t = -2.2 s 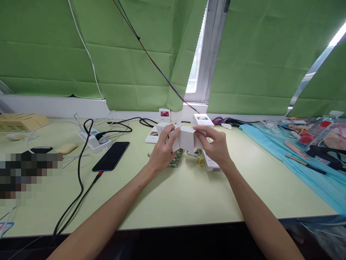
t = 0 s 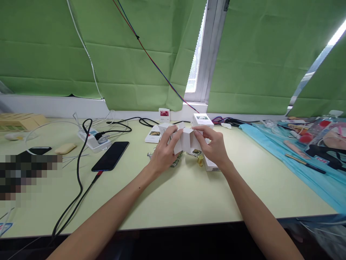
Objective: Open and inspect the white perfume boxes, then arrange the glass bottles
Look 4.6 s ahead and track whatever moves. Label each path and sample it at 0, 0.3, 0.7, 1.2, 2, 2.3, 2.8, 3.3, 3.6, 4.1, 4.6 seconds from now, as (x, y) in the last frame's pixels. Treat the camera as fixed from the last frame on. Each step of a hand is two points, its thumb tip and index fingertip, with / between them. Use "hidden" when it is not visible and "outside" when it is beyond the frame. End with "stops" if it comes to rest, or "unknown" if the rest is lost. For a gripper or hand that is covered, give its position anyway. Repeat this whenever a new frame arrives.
left hand: (180, 146)/(184, 129) (180, 146)/(184, 129) (180, 146)/(186, 130) (179, 147)/(187, 131) (181, 146)/(184, 130) (182, 146)/(185, 130) (181, 146)/(185, 131) (184, 147)/(188, 132) (183, 147)/(189, 134) (183, 148)/(189, 136) (184, 148)/(190, 139)
right hand: (196, 132)/(191, 132) (196, 132)/(191, 132) (195, 133)/(189, 132) (194, 133)/(189, 133) (193, 134)/(197, 139) stops

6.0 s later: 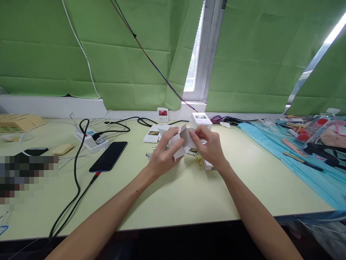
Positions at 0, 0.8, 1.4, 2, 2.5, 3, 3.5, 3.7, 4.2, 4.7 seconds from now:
right hand: (191, 133)/(196, 140) (188, 137)/(190, 139) (188, 139)/(187, 139) (189, 139)/(187, 138) (189, 139)/(187, 138) (190, 138)/(192, 144) (187, 140)/(187, 140) (185, 142)/(186, 138) (189, 136)/(187, 138) (191, 135)/(198, 127)

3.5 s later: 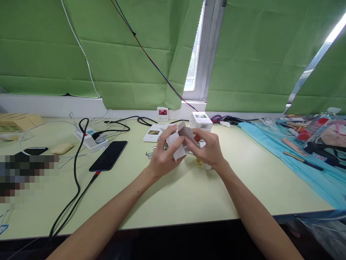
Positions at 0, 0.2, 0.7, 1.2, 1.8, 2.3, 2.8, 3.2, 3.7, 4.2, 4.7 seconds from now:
left hand: (184, 147)/(188, 138) (186, 147)/(187, 137) (186, 148)/(184, 136) (187, 150)/(183, 138) (188, 150)/(185, 138) (189, 150)/(186, 137) (187, 149)/(191, 142) (187, 150)/(192, 143) (188, 151)/(191, 142) (187, 149)/(186, 140) (186, 147)/(181, 135)
right hand: (187, 139)/(187, 139) (185, 141)/(186, 137) (189, 135)/(187, 137) (191, 134)/(198, 126) (192, 133)/(189, 128) (188, 136)/(190, 129) (189, 136)/(189, 139) (189, 138)/(193, 146) (191, 137)/(194, 147) (188, 136)/(189, 142) (191, 133)/(191, 131)

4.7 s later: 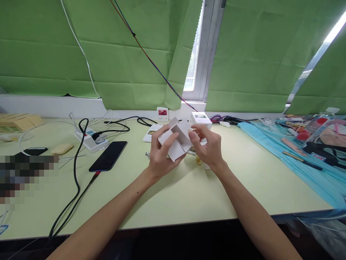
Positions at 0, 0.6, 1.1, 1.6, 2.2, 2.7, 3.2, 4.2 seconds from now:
white perfume box with green picture: (175, 140) (168, 136) (170, 139) (175, 139) (180, 138) (188, 138) (193, 143) (212, 146)
left hand: (185, 147)/(180, 135) (182, 142)/(167, 123) (184, 148)/(171, 125) (183, 145)/(174, 128) (181, 140)/(176, 127) (182, 140)/(179, 128) (184, 144)/(184, 136) (184, 147)/(182, 138)
right hand: (190, 133)/(190, 131) (186, 147)/(183, 123) (175, 157)/(179, 122) (182, 152)/(179, 125) (186, 149)/(180, 128) (186, 146)/(183, 135) (188, 139)/(190, 126) (213, 137)/(213, 139)

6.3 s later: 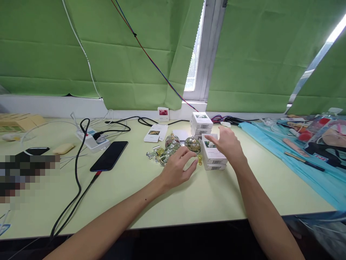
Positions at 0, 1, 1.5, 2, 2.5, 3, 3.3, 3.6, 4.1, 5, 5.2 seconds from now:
white perfume box with green picture: (214, 150) (226, 153) stops
flattened white perfume box: (182, 135) (182, 135) (182, 135) (182, 135) (180, 131) (179, 127) (179, 118) (182, 120) (186, 137) (186, 140) (186, 140)
left hand: (196, 161)/(197, 159) (172, 129)/(171, 129) (170, 129)/(167, 128) (179, 134)/(174, 131) unknown
right hand: (206, 135)/(215, 134) (182, 156)/(188, 160) (182, 156)/(187, 159) (183, 157)/(188, 160) (183, 157)/(187, 160) (183, 158)/(186, 160) (184, 152)/(184, 153) (196, 139)/(190, 140) (199, 132)/(200, 125) (196, 131)/(198, 126) (195, 131)/(198, 126)

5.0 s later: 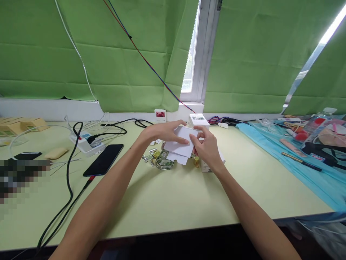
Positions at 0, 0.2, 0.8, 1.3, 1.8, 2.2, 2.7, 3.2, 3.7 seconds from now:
right hand: (190, 134)/(192, 129) (189, 134)/(192, 129) (186, 136)/(188, 130) (188, 131)/(190, 127) (191, 128)/(194, 125) (191, 128)/(193, 124) (190, 129)/(194, 122) stops

